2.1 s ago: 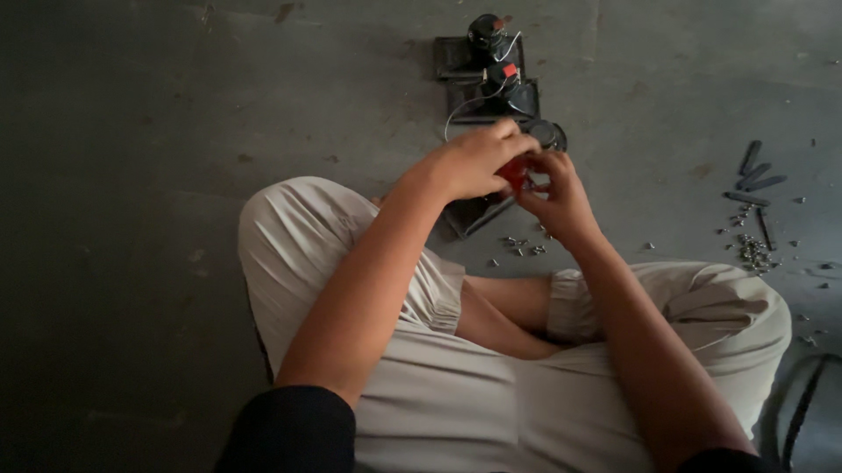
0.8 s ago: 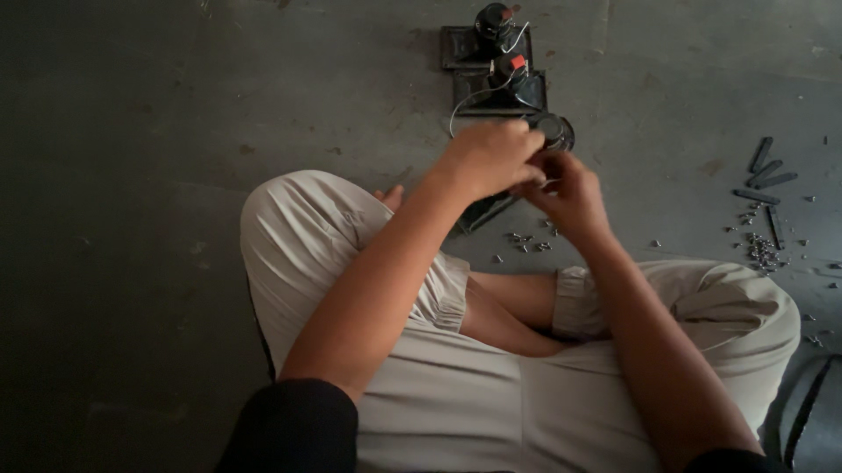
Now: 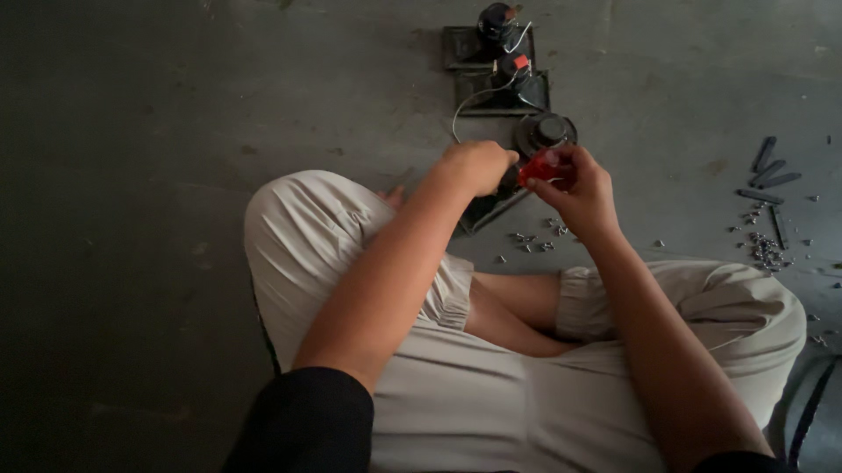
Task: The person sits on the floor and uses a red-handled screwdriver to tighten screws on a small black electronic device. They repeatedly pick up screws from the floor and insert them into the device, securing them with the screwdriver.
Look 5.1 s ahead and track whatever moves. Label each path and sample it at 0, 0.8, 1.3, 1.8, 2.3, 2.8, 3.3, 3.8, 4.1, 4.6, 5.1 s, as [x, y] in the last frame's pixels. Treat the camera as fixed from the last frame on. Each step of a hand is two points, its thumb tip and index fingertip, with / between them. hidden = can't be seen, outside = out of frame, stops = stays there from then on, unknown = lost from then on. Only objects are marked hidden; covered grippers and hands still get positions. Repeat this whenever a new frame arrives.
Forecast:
left hand: [489, 186]/[509, 165] [532, 184]/[538, 157] [522, 197]/[554, 168] [541, 194]/[545, 151] [546, 188]/[537, 156] [527, 177]/[534, 153] [523, 176]/[535, 154] [531, 191]/[545, 146] [527, 183]/[527, 154] [521, 176]/[546, 160] [521, 192]/[525, 167]
right hand: [532, 181]/[549, 153] [517, 189]/[529, 162] [516, 201]/[528, 175] [524, 188]/[541, 157] [524, 192]/[534, 166] [521, 192]/[536, 152] [530, 190]/[536, 156] [526, 190]/[541, 153] [512, 200]/[537, 154] [520, 197]/[529, 158] [523, 197]/[533, 169]

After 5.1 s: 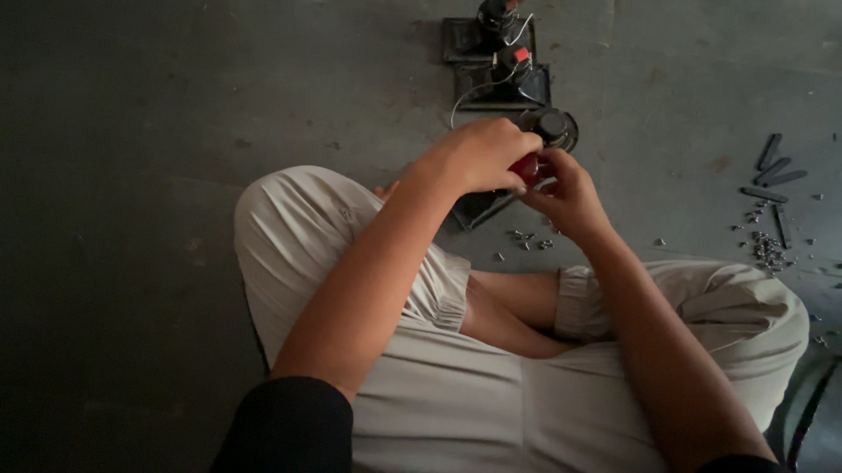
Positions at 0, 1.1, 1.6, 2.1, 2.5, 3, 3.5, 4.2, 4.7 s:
red-handled screwdriver: [525, 168] [529, 175] [529, 167] [528, 166] [522, 175] [565, 153] [576, 153] [744, 107] [686, 114]
black rectangular horn tweeter: [480, 194] [480, 194] [480, 194] [480, 194] [480, 194] [488, 187] [487, 187] [476, 176] [480, 174]
left hand: [520, 189]/[525, 163] [517, 186]/[538, 162] [541, 191]/[518, 153] [533, 188]/[561, 135] [508, 190]/[558, 151] [493, 177]/[524, 160] [505, 183]/[522, 163] [501, 180]/[496, 168] [525, 220]/[517, 216]
right hand: [521, 193]/[532, 164] [508, 202]/[524, 161] [504, 197]/[524, 165] [515, 189]/[525, 161] [520, 189]/[524, 167] [563, 166]/[576, 132] [565, 166]/[596, 130] [730, 121]/[793, 89] [678, 114]/[728, 93]

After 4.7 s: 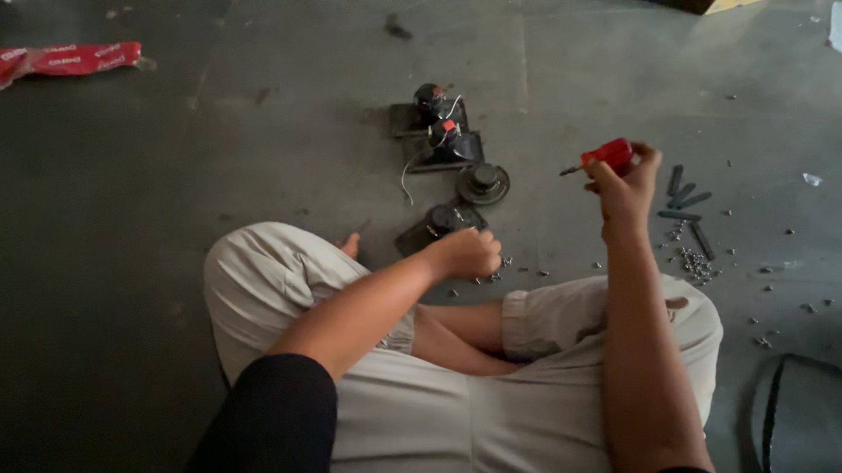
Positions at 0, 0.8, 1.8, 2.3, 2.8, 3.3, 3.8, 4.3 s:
red-handled screwdriver: [603, 159] [531, 190] [540, 193] [515, 194] [495, 208] stops
black rectangular horn tweeter: [442, 229] [447, 231] [432, 234] [445, 227] [461, 234] stops
left hand: [488, 265]/[481, 263] [447, 222]/[471, 197] [424, 230]/[445, 205] [433, 221]/[435, 190] [448, 244]/[452, 217] [449, 241]/[456, 223] [452, 244]/[454, 227] [454, 243]/[461, 223]
right hand: [594, 160]/[632, 139] [521, 195]/[535, 168] [533, 187]/[547, 181] [505, 199]/[523, 175] [495, 212]/[514, 184] [493, 214]/[497, 184] [488, 213]/[490, 181] [495, 210]/[497, 179]

